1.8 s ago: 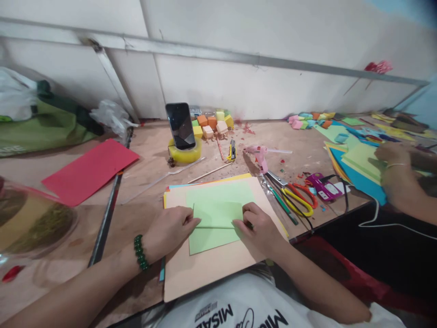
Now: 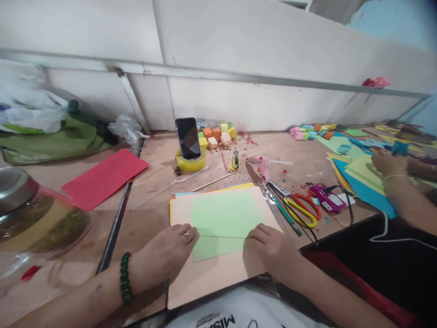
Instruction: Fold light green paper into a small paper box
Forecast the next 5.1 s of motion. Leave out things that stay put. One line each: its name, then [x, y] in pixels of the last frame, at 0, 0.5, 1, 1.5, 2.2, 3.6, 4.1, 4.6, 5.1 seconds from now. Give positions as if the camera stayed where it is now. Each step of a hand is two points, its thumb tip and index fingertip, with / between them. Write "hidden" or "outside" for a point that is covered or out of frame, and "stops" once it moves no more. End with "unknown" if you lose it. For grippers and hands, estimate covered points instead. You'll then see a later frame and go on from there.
light green paper sheet: [221, 225] [220, 224] [229, 223] [230, 220] [242, 237] [246, 241] stops
green craft knife: [287, 218] [287, 218] [280, 206] [300, 209] [285, 238] [278, 255] [273, 259] [262, 262] [252, 265]
left hand: [187, 244]/[195, 244] [180, 245]/[196, 243] [216, 235]/[223, 213] [220, 234]/[216, 216] [244, 248]/[236, 237] [239, 248]/[248, 231] [240, 248]/[248, 231] [240, 247]/[249, 231] [238, 244]/[249, 225]
right hand: [253, 238]/[244, 248] [252, 246]/[244, 246] [288, 214]/[291, 218] [314, 224]/[306, 226] [302, 244]/[292, 240] [294, 257]/[282, 254] [288, 259]/[275, 257] [277, 261]/[265, 259] [270, 265]/[258, 263]

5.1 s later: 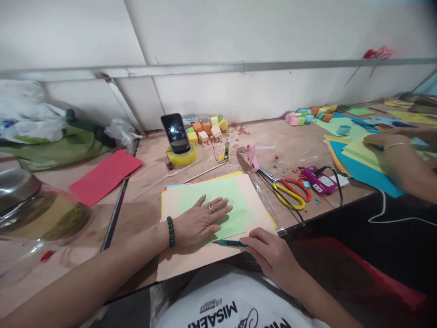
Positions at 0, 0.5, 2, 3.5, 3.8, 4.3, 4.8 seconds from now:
light green paper sheet: [230, 224] [229, 225] [221, 216] [222, 210] [220, 207] [221, 205] [213, 198]
green craft knife: [232, 243] [231, 245] [266, 191] [270, 196] stops
left hand: [221, 226]/[234, 210] [218, 229]/[231, 213] [210, 229]/[210, 212] [205, 222]/[205, 218] [214, 224]/[206, 232] [191, 187]/[195, 204] [203, 198]/[190, 212]
right hand: [250, 243]/[240, 243] [247, 245]/[238, 244] [275, 195]/[269, 190] [236, 232]/[235, 229] [235, 207]/[230, 198] [240, 185]/[249, 191] [228, 174]/[225, 166]

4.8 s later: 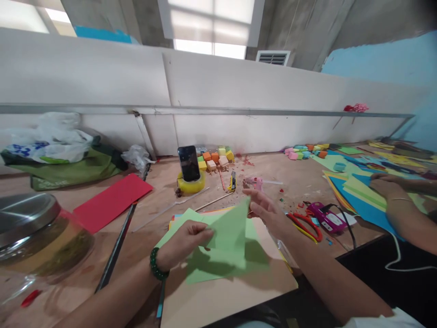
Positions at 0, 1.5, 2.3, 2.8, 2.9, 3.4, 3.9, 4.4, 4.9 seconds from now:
light green paper sheet: [229, 233] [229, 247] [231, 258] [229, 249] [230, 248] [230, 238] [230, 239] [223, 256] [222, 261]
left hand: [220, 233]/[204, 248] [227, 249]/[219, 213] [211, 246]/[217, 244] [218, 238]/[214, 240] [224, 255]/[220, 237] [216, 239]/[212, 250] [215, 242]/[213, 250] [223, 240]/[210, 252] [223, 239]/[209, 250]
right hand: [245, 209]/[238, 199] [220, 237]/[221, 209] [254, 243]/[245, 234] [249, 261]/[234, 257] [248, 259]/[234, 257] [243, 237]/[245, 233] [233, 235]/[239, 228] [226, 243]/[236, 245] [227, 244]/[235, 251]

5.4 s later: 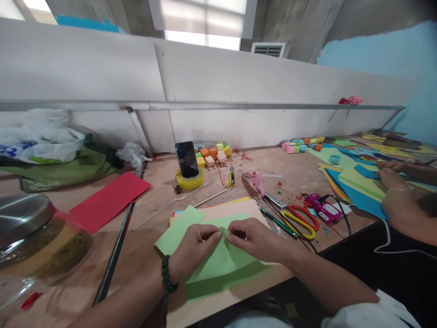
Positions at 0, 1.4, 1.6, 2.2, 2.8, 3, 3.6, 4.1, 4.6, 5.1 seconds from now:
light green paper sheet: [224, 258] [228, 230] [228, 231] [231, 238] stops
left hand: [223, 233]/[209, 245] [222, 236]/[205, 242] [220, 236]/[204, 246] [223, 251]/[228, 251] [219, 257]/[220, 261] [218, 258]/[221, 261] [219, 258]/[221, 262] [208, 257]/[213, 260] [185, 265]/[199, 263] [202, 252]/[207, 238]
right hand: [228, 237]/[239, 245] [239, 214]/[240, 219] [239, 215]/[243, 220] [231, 224]/[235, 228] [233, 224]/[233, 226] [233, 236]/[231, 238] [245, 262]/[247, 266] [261, 262]/[263, 269] [275, 260]/[263, 267] [269, 249]/[261, 245]

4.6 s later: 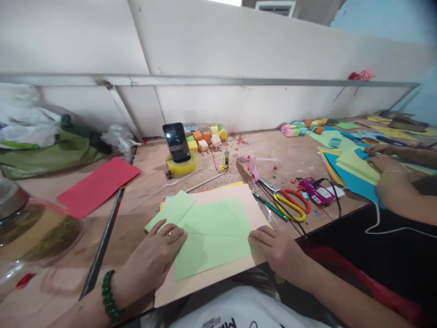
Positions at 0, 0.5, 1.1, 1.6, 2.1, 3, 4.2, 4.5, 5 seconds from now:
light green paper sheet: [218, 221] [220, 221] [220, 226] [224, 232] [230, 233] [229, 236] [230, 223] stops
left hand: [174, 247]/[189, 245] [191, 235]/[197, 222] [199, 243]/[205, 249] [196, 249]/[214, 247] [207, 226]/[195, 238] [211, 230]/[213, 226] [215, 219]/[204, 228] stops
right hand: [263, 242]/[251, 247] [257, 232]/[249, 228] [242, 228]/[236, 223] [255, 240]/[243, 241] [252, 233]/[260, 243] [249, 229]/[240, 215] [247, 212]/[250, 209] stops

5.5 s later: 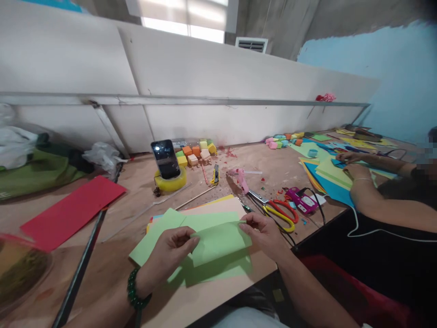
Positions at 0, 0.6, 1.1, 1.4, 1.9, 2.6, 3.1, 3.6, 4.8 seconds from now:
light green paper sheet: [218, 244] [211, 247] [214, 246] [209, 248] [208, 248] [220, 248] [212, 251] [211, 251] [212, 240]
left hand: [202, 239]/[194, 248] [189, 243]/[191, 244] [193, 264]/[211, 259] [193, 275]/[210, 270] [191, 288]/[205, 284] [202, 298]/[207, 283] outside/[199, 290] outside/[196, 290] [191, 255]/[202, 244]
right hand: [239, 225]/[241, 228] [232, 235]/[227, 230] [232, 238]/[219, 236] [222, 259]/[213, 265] [218, 275]/[220, 276] [248, 260]/[246, 269] [242, 260]/[239, 265] [242, 269]/[239, 271] [234, 243]/[227, 249]

